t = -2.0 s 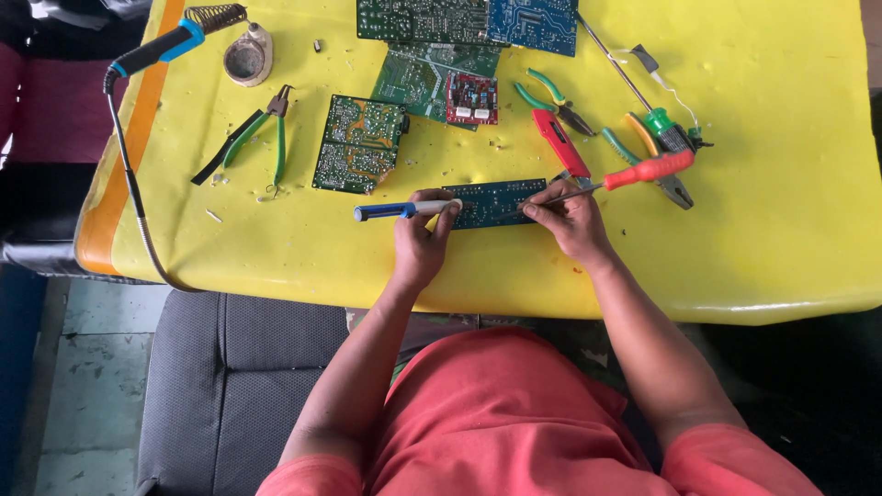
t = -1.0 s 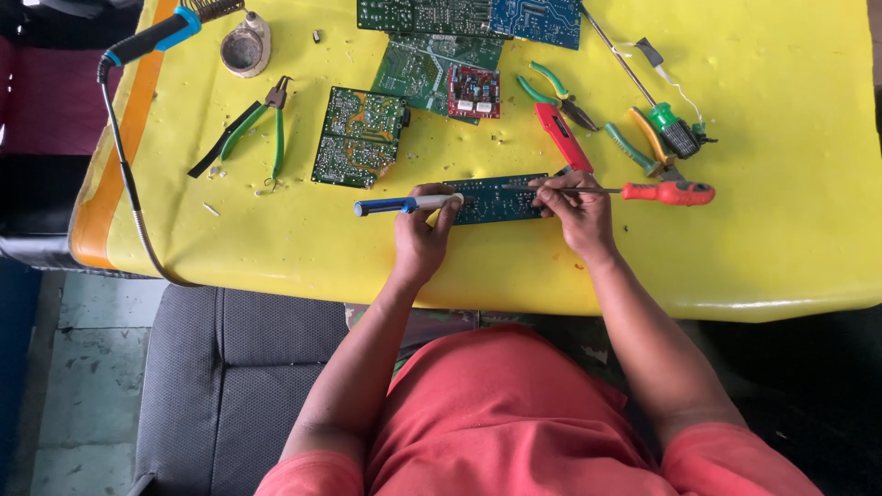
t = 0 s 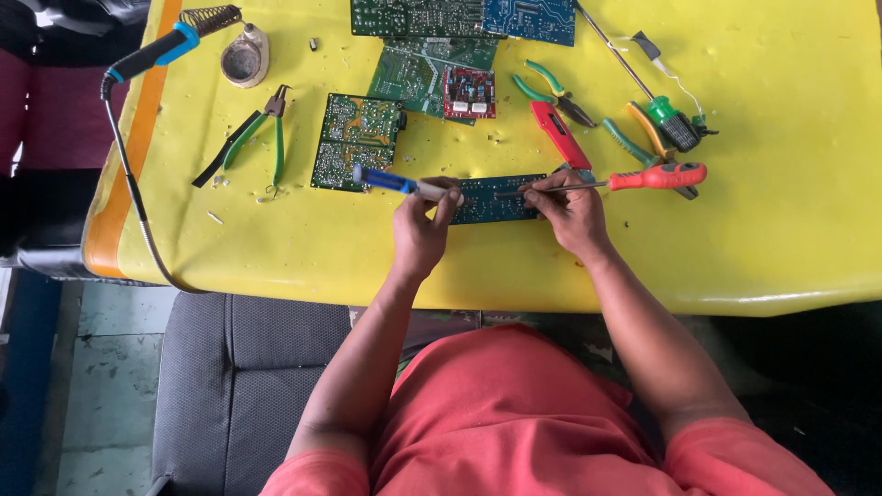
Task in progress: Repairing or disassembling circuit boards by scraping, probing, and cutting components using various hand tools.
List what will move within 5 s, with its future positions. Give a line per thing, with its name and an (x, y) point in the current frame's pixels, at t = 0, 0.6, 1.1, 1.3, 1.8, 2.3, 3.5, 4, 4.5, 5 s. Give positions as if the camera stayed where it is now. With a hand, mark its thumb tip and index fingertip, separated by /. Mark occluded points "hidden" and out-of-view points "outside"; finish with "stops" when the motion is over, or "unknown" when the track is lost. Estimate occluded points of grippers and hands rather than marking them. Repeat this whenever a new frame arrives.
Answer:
blue and white desoldering pump: (408, 186) (504, 162) (507, 156) (506, 157) (507, 163) (492, 163) (495, 197) (496, 178) (489, 168) (492, 164)
red-handled screwdriver: (606, 183) (611, 175) (612, 176) (612, 176) (627, 179) (630, 195) (596, 223) (583, 226) (576, 224) (571, 225)
left hand: (457, 191)/(456, 193) (495, 200)/(481, 177) (498, 195)/(478, 177) (499, 199)/(478, 180) (497, 201)/(478, 178) (485, 201)/(466, 185) (479, 220)/(474, 201) (483, 213)/(481, 183) (466, 196)/(469, 182) (474, 191)/(472, 179)
right hand: (528, 194)/(535, 190) (532, 191)/(536, 187) (534, 190)/(538, 188) (535, 190)/(539, 188) (546, 184)/(551, 182) (561, 177)/(561, 169) (542, 194)/(538, 184) (538, 203)/(536, 182) (530, 200)/(527, 184) (526, 202)/(526, 184)

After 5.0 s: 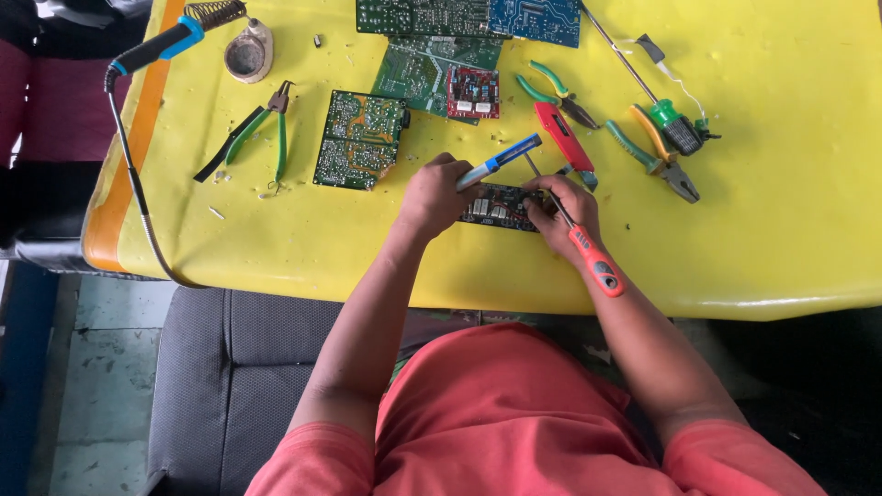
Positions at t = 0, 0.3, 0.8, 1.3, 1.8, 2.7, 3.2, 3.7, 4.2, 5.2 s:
rectangular circuit board with blue underside and dark component side: (493, 205) (495, 205) (491, 204) (492, 205) (492, 205) (492, 205) (496, 208) (488, 202) (496, 207) (489, 184)
blue and white desoldering pump: (495, 164) (486, 160) (486, 174) (438, 134) (456, 206) (470, 166) (572, 134) (591, 114) (578, 116) (583, 123)
red-handled screwdriver: (573, 226) (581, 221) (640, 142) (530, 164) (598, 123) stops
left hand: (477, 190)/(474, 178) (473, 192)/(471, 172) (472, 201)/(470, 175) (459, 168)/(457, 151) (460, 202)/(476, 177) (513, 174)/(501, 162) (507, 242)/(494, 187) (479, 208)/(448, 156) (509, 238)/(488, 157) (460, 196)/(469, 179)
right hand: (528, 202)/(529, 184) (548, 184)/(535, 167) (588, 143)/(570, 161) (534, 193)/(531, 187) (600, 153)/(607, 133) (514, 197)/(518, 145) (585, 160)/(597, 139) (610, 142)/(623, 126) (574, 126)/(577, 101) (509, 186)/(513, 136)

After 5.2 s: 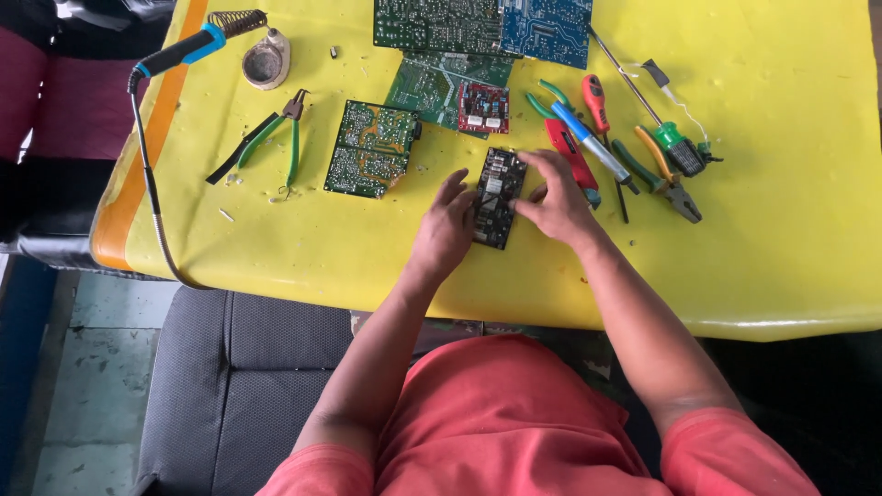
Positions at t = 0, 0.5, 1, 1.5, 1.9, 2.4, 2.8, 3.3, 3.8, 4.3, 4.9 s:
rectangular circuit board with blue underside and dark component side: (498, 198) (493, 208) (503, 197) (499, 196) (500, 198) (504, 201) (499, 196) (491, 187) (491, 186) (485, 172) (486, 176)
red utility knife: (572, 156) (572, 156) (572, 156) (572, 156) (572, 156) (572, 156) (572, 156) (569, 152) (602, 139) (569, 172) (627, 177)
left hand: (468, 209)/(477, 193) (465, 194)/(479, 192) (471, 212)/(456, 160) (463, 204)/(448, 163) (465, 205)/(451, 164) (463, 219)/(446, 159) (466, 204)/(448, 174) (457, 199)/(443, 164) (454, 197)/(444, 161) (444, 190)/(436, 163) (447, 189)/(439, 157)
right hand: (516, 201)/(522, 153) (530, 210)/(534, 190) (539, 205)/(554, 169) (548, 212)/(555, 163) (554, 203)/(552, 159) (537, 208)/(549, 174) (533, 199)/(551, 166) (573, 177)/(575, 150) (615, 143)/(598, 149) (529, 191)/(531, 183) (612, 164)/(603, 140)

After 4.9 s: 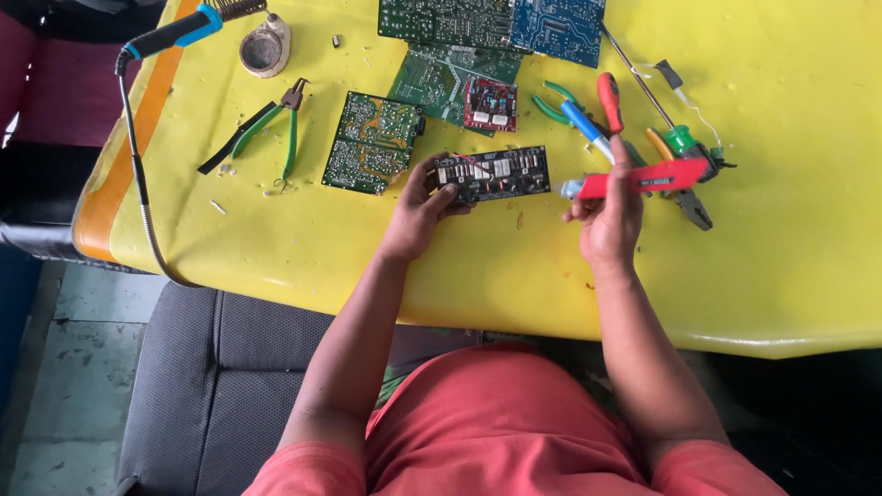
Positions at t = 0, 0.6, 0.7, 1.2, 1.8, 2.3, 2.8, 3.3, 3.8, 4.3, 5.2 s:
red utility knife: (641, 180) (591, 140) (577, 152) (568, 162) stops
long-nose pliers with green and yellow handles: (573, 118) (573, 118) (573, 118) (573, 118) (580, 106) (589, 165) (541, 184) (538, 207) (525, 223) (526, 219) (519, 217)
left hand: (450, 188)/(443, 154) (448, 189)/(442, 152) (447, 190)/(443, 152) (459, 198)/(455, 160) (458, 195)/(458, 165) (452, 192)/(447, 154) (451, 195)/(440, 152) (449, 199)/(440, 164) (450, 202)/(448, 167) (452, 204)/(452, 168) (466, 212)/(456, 166)
right hand: (627, 166)/(616, 141) (581, 166)/(599, 162) (570, 176)/(584, 152) (609, 133)/(602, 126) (607, 111)/(609, 101) (605, 138)/(600, 124) (526, 188)/(539, 164) (537, 215)/(510, 189) (521, 235)/(520, 237) (526, 229)/(522, 222) (516, 204)/(508, 217)

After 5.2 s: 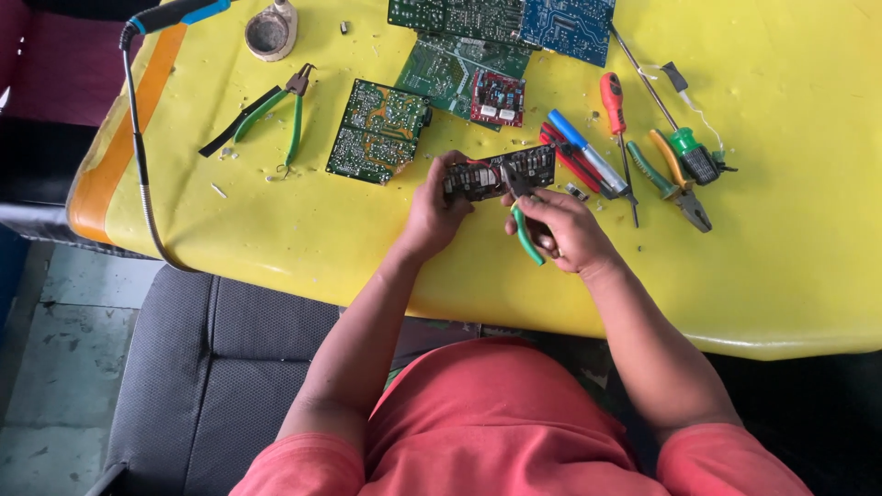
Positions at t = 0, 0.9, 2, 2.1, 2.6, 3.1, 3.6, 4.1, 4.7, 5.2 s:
rectangular circuit board with blue underside and dark component side: (499, 174) (495, 173) (493, 174) (494, 174) (496, 177) (497, 178) (497, 179) (500, 186) (499, 195) (501, 199)
long-nose pliers with green and yellow handles: (525, 211) (518, 221) (513, 228) (514, 230) (510, 224) (513, 227) (516, 225) (523, 228) (528, 232) (535, 231)
right hand: (523, 198)/(514, 211) (513, 223)/(507, 228) (511, 229)/(496, 221) (512, 235)/(497, 225) (509, 229)/(494, 221) (505, 238)/(497, 229) (512, 231)/(500, 223) (515, 241)/(519, 244) (530, 243)/(532, 238) (537, 248)/(539, 242)

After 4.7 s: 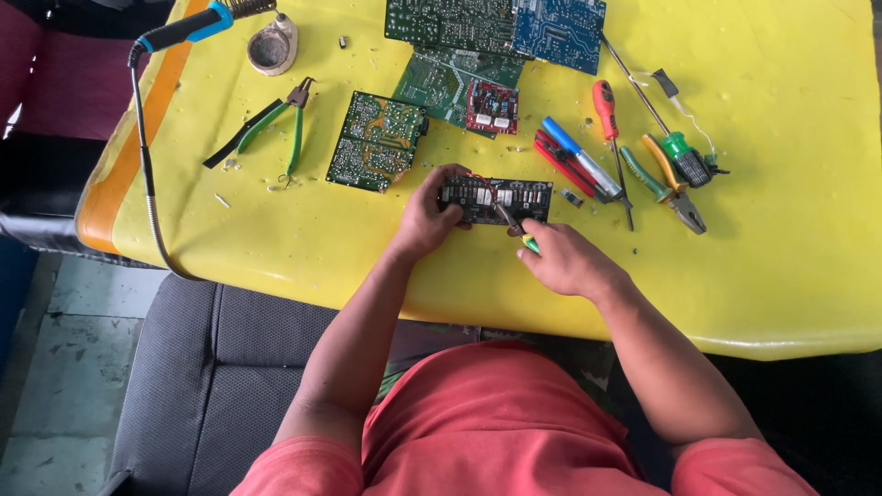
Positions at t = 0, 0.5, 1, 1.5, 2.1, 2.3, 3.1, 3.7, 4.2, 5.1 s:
rectangular circuit board with blue underside and dark component side: (495, 201) (497, 206) (497, 208) (496, 208) (497, 203) (496, 202) (498, 206) (499, 207) (500, 208) (486, 168)
long-nose pliers with green and yellow handles: (524, 237) (530, 236) (533, 234) (533, 227) (538, 226) (537, 225) (535, 225) (536, 231) (537, 229) (531, 207)
left hand: (454, 209)/(465, 170) (458, 211)/(470, 177) (459, 212)/(471, 178) (458, 212)/(471, 177) (460, 213)/(472, 177) (460, 213)/(472, 176) (458, 211)/(472, 175) (461, 214)/(471, 181) (461, 215)/(472, 183) (450, 196)/(433, 144)
right hand: (525, 248)/(528, 243) (532, 252)/(534, 246) (541, 242)/(534, 229) (552, 227)/(539, 221) (544, 242)/(540, 241) (541, 244)/(534, 239) (545, 229)/(538, 219) (531, 239)/(533, 241) (540, 237)/(536, 228) (515, 222)/(522, 228)

